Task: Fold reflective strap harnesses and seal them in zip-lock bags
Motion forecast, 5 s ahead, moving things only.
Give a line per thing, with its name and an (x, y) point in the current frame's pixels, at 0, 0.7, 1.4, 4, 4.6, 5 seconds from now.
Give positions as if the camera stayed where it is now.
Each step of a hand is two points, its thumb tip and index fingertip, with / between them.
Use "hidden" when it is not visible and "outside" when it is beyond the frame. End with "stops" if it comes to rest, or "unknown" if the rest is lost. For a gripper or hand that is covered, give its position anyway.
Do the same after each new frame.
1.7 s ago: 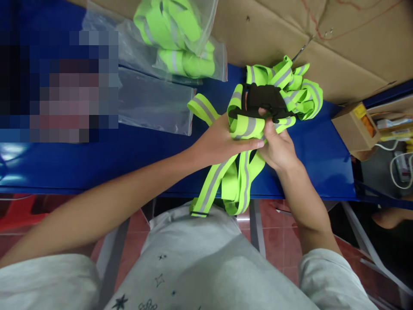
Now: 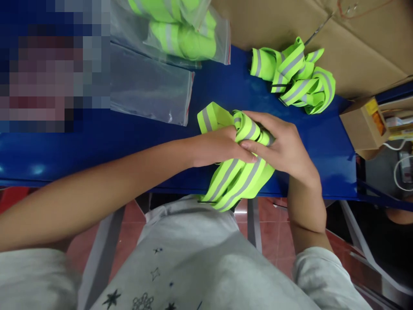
neon green reflective strap harness: (241, 165) (251, 143) (254, 139) (323, 98) (348, 82) (267, 99)
left hand: (256, 161)/(257, 154) (264, 167)/(265, 174) (271, 168)/(278, 161) (256, 138)/(259, 133) unknown
right hand: (239, 149)/(237, 120) (275, 89)/(255, 109) (253, 116)/(261, 96) unknown

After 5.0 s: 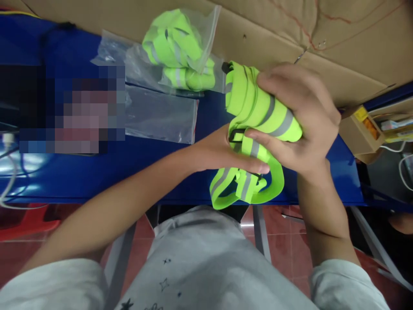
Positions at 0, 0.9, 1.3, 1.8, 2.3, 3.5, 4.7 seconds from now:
neon green reflective strap harness: (255, 125) (253, 136) (245, 147) (245, 155) (210, 174) (239, 137) (256, 152)
left hand: (270, 171)/(274, 144) (253, 167)/(257, 161) (253, 169)/(257, 164) (252, 182)/(257, 178) (229, 200)/(229, 191) (244, 158)/(236, 161) (251, 186)/(249, 184)
right hand: (247, 136)/(252, 82) (278, 102)/(259, 109) (248, 122)/(246, 123) (254, 141)/(244, 118) (229, 151)/(213, 128) (255, 138)/(241, 119) (267, 119)/(252, 129)

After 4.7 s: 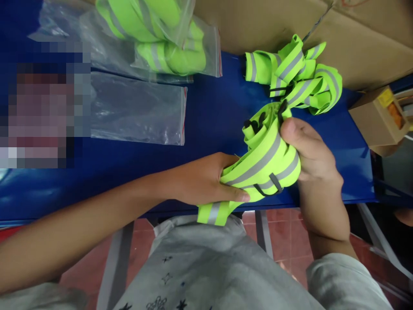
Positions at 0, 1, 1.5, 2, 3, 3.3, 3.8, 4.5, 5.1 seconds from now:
neon green reflective strap harness: (261, 159) (241, 155) (241, 148) (271, 129) (278, 114) (248, 124) (246, 135) (242, 132) (251, 121)
left hand: (255, 203)/(252, 197) (236, 169)/(234, 175) (250, 179)/(250, 167) (236, 187)/(228, 190) (267, 167)/(249, 102) (262, 160)/(244, 111) (259, 143)/(255, 113) (246, 141)/(236, 109) (202, 167)/(209, 128)
right hand: (280, 116)/(256, 127) (248, 124)/(239, 122) (227, 159)/(237, 111) (270, 132)/(274, 100) (261, 130)/(297, 91) (253, 137)/(251, 113) (250, 143)/(267, 94) (245, 135)/(248, 120) (262, 119)/(258, 109)

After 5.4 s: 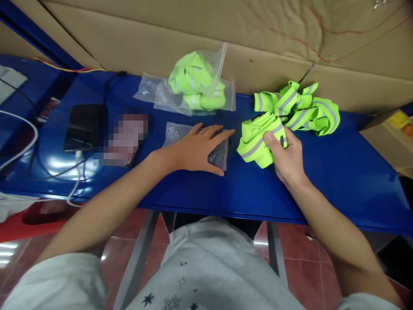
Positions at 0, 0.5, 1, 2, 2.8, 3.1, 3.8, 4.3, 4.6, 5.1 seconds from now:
neon green reflective strap harness: (261, 139) (255, 149) (257, 148) (253, 155) (245, 170) (243, 166) (244, 162) (237, 165) (240, 161) (240, 158)
clear zip-lock bag: (195, 145) (199, 144) (193, 142) (197, 147) (202, 153) (201, 151) (202, 149) (197, 153) (196, 153) (193, 146)
left hand: (223, 174)/(232, 130) (231, 176)/(242, 128) (234, 177)/(242, 127) (233, 173)/(242, 128) (234, 176)/(253, 146) (232, 169)/(258, 152) (237, 183)/(253, 145) (233, 170)/(247, 139) (235, 175)/(246, 134) (234, 168)/(248, 140)
right hand: (263, 134)/(262, 130) (253, 142)/(258, 137) (257, 142)/(261, 131) (248, 152)/(252, 138) (236, 166)/(246, 156) (239, 158)/(249, 150) (238, 163)/(246, 136) (228, 197)/(237, 135) (233, 174)/(237, 149) (229, 165)/(243, 140)

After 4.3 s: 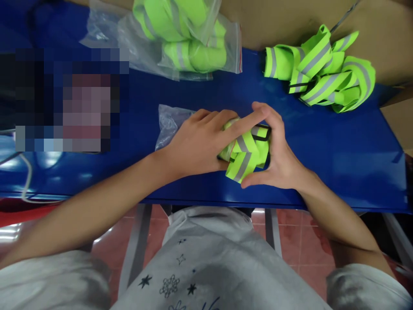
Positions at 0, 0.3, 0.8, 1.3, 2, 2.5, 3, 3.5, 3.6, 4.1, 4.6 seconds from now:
neon green reflective strap harness: (247, 152) (248, 146) (250, 143) (249, 142) (244, 135) (199, 129) (200, 133) (187, 142) (214, 178) (218, 169) (223, 169)
clear zip-lock bag: (190, 134) (190, 135) (185, 125) (184, 121) (190, 112) (209, 125) (211, 128) (208, 145) (231, 164) (216, 162) (222, 159)
left hand: (236, 155)/(258, 116) (239, 162)/(261, 108) (238, 153)/(260, 117) (240, 146)/(269, 111) (247, 152)/(286, 123) (257, 135)/(324, 135) (259, 138)/(311, 107) (256, 172)/(297, 115) (256, 169)/(266, 110) (247, 121)/(244, 126) (239, 112)/(248, 132)
right hand: (233, 190)/(249, 110) (239, 162)/(246, 130) (235, 152)/(254, 117) (235, 152)/(248, 115) (237, 157)/(259, 126) (250, 157)/(234, 156) (257, 143)/(256, 146) (254, 168)/(246, 174) (254, 173)/(251, 185) (262, 141)/(263, 145) (257, 135)/(269, 139)

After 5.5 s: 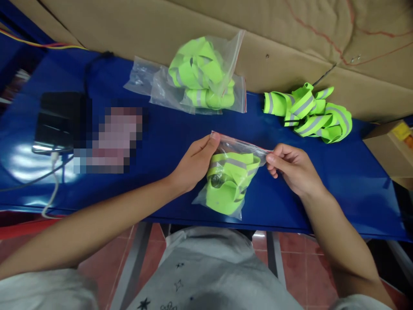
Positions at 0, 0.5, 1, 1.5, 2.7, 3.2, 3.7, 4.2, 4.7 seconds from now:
neon green reflective strap harness: (229, 181) (229, 184) (229, 189) (228, 189) (229, 197) (229, 199) (229, 200) (234, 205) (235, 208)
clear zip-lock bag: (230, 175) (230, 177) (230, 180) (229, 181) (230, 189) (230, 191) (230, 192) (236, 197) (237, 201)
left hand: (225, 132)/(235, 145) (242, 155)/(239, 143) (244, 161)/(244, 146) (239, 154)/(242, 146) (238, 147)/(247, 149) (245, 155)/(244, 159) (243, 156)/(250, 163) (247, 164)/(254, 165) (252, 167)/(257, 165)
right hand: (264, 158)/(271, 164) (263, 160)/(267, 163) (261, 162)/(266, 168) (262, 169)/(262, 169) (254, 174)/(257, 175) (254, 171)/(253, 171) (253, 175)/(251, 171) (252, 176)/(255, 176) (253, 178)/(257, 180)

